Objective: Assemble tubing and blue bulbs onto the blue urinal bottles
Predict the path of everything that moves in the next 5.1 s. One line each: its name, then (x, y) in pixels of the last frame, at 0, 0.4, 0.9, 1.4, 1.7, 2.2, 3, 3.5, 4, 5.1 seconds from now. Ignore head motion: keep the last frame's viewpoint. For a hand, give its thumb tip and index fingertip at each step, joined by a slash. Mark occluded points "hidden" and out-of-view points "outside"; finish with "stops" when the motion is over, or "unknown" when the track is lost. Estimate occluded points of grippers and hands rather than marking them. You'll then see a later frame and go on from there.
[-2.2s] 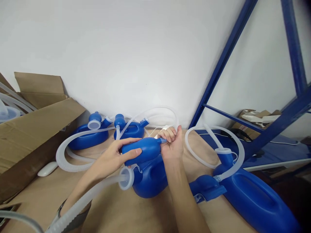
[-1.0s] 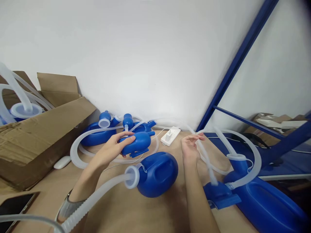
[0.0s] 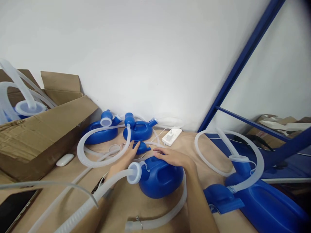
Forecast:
blue bulb receiver with handle and nozzle: (141, 148) (135, 150) stops
blue urinal bottle: (160, 177) (162, 179) (163, 180) (163, 180) (162, 178) (159, 179) (165, 177) (166, 176) (166, 176) (171, 179)
translucent corrugated tube with end cap: (100, 194) (100, 194) (107, 199) (105, 193) (103, 189) (100, 194) (75, 202) (71, 207) stops
white plastic rim ring: (138, 173) (138, 173) (138, 173) (138, 173) (138, 173) (138, 173) (138, 173) (145, 162) (144, 163) hidden
left hand: (136, 154)/(141, 142) (147, 160)/(150, 160) (153, 169)/(144, 169) unknown
right hand: (153, 153)/(151, 150) (159, 174)/(154, 154) (159, 175)/(154, 152) (158, 176)/(152, 153) (155, 172)/(151, 155) (148, 181)/(145, 158) (153, 175)/(152, 155) (153, 172)/(153, 154) (153, 173)/(153, 154) (161, 176)/(156, 156)

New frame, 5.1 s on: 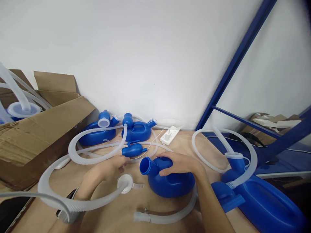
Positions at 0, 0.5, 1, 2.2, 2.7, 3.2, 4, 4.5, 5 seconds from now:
translucent corrugated tube with end cap: (68, 205) (62, 208) (124, 135) (121, 207) hidden hidden (171, 120) (170, 126) (170, 126)
right hand: (160, 175)/(154, 156) (102, 217)/(104, 198) (172, 142)/(167, 144) (200, 215)/(189, 191) unknown

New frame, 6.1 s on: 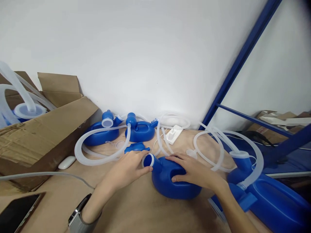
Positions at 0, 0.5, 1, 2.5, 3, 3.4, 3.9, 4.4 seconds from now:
blue bulb receiver with handle and nozzle: (137, 148) (137, 148) (137, 148) (136, 150) (148, 141) (169, 145) (164, 147) (164, 148)
blue urinal bottle: (175, 179) (175, 180) (172, 185) (173, 188) stops
white plastic rim ring: (148, 161) (147, 168) (145, 176) stops
right hand: (172, 179)/(165, 158) (166, 180)/(164, 159) (164, 191)/(161, 165) (139, 159)/(134, 144) (149, 150)/(144, 136) (167, 155)/(165, 136) (164, 151)/(161, 137) (164, 154)/(161, 137)

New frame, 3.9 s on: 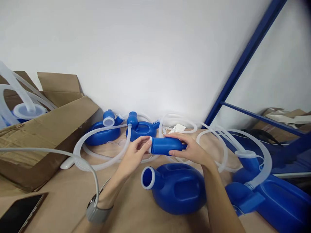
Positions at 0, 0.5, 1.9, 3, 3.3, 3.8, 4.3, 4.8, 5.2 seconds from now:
blue bulb receiver with handle and nozzle: (167, 146) (167, 148) (151, 160) (164, 151) (165, 150) (169, 146) (163, 147) (161, 155) (163, 155)
white plastic rim ring: (150, 144) (150, 148) (133, 164) (150, 152) (151, 151) (156, 144) (150, 140) (146, 150) (148, 151)
left hand: (152, 138)/(152, 138) (157, 150)/(152, 140) (127, 130)/(145, 139) unknown
right hand: (167, 151)/(164, 136) (167, 154)/(163, 136) (150, 172)/(144, 148) (164, 155)/(161, 142) (165, 154)/(162, 142) (171, 145)/(166, 136) (168, 136)/(158, 139) (162, 140)/(153, 143) (161, 137)/(154, 143)

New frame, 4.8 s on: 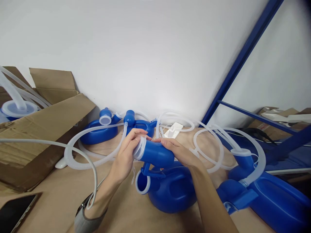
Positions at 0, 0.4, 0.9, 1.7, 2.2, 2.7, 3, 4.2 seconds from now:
blue bulb receiver with handle and nozzle: (157, 154) (159, 154) (161, 158) (149, 143) (144, 159) (152, 163) (170, 138) (165, 137)
white plastic rim ring: (142, 148) (145, 149) (143, 148) (124, 146) (117, 167) (126, 173) (151, 138) (151, 133)
translucent cap with strap: (138, 148) (142, 149) (142, 149) (121, 146) (114, 169) (124, 174) (146, 138) (147, 133)
left hand: (141, 134)/(147, 134) (141, 136)/(151, 132) (144, 142)/(156, 132) (134, 134)/(135, 132) (124, 129)/(140, 139) (133, 131)/(149, 138) (132, 135)/(139, 122) (152, 151)/(158, 148)
right hand: (159, 139)/(150, 142) (158, 135)/(151, 142) (158, 138)/(154, 151) (176, 144)/(163, 124) (141, 184)/(145, 144) (148, 186)/(150, 146) (168, 147)/(170, 125) (169, 134)/(164, 126)

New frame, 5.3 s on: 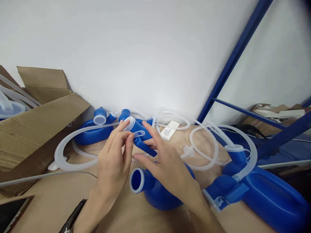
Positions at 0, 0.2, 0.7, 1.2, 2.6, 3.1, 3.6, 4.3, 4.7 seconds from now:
blue bulb receiver with handle and nozzle: (141, 134) (143, 131) (146, 131) (146, 133) (156, 152) (149, 156) (152, 158) stops
white plastic rim ring: (132, 124) (131, 124) (133, 127) (133, 127) (147, 152) (139, 158) (142, 161) stops
translucent cap with strap: (129, 124) (128, 123) (130, 127) (130, 128) (146, 152) (138, 159) (141, 161) stops
left hand: (131, 136)/(134, 138) (135, 137)/(136, 140) (137, 139)/(138, 139) (137, 140)/(138, 139) (119, 152)/(124, 147) (145, 171)/(145, 162) (140, 190)/(147, 171) (119, 192)/(125, 163) unknown
right hand: (136, 151)/(137, 127) (146, 141)/(142, 121) (146, 141)/(144, 130) (147, 145)/(149, 133) (151, 150)/(149, 141) (150, 158)/(142, 148) (155, 160)/(148, 156) (159, 161)/(154, 150) (190, 162)/(181, 147)

